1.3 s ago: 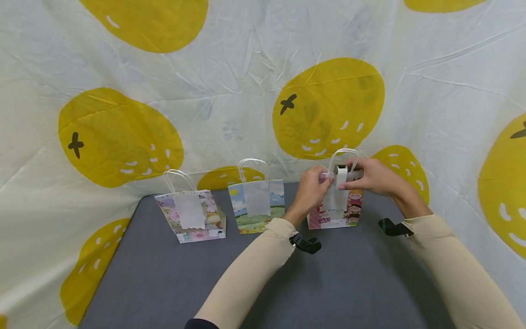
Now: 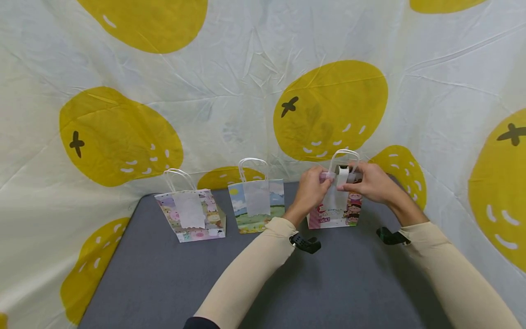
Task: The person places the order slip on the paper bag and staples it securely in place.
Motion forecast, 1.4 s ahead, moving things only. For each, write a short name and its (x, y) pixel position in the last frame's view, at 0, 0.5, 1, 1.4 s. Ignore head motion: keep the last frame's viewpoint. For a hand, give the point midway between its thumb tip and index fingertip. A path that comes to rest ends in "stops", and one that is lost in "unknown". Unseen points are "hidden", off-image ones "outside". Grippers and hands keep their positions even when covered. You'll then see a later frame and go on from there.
right hand: (345, 182) (345, 181) (345, 181) (346, 167)

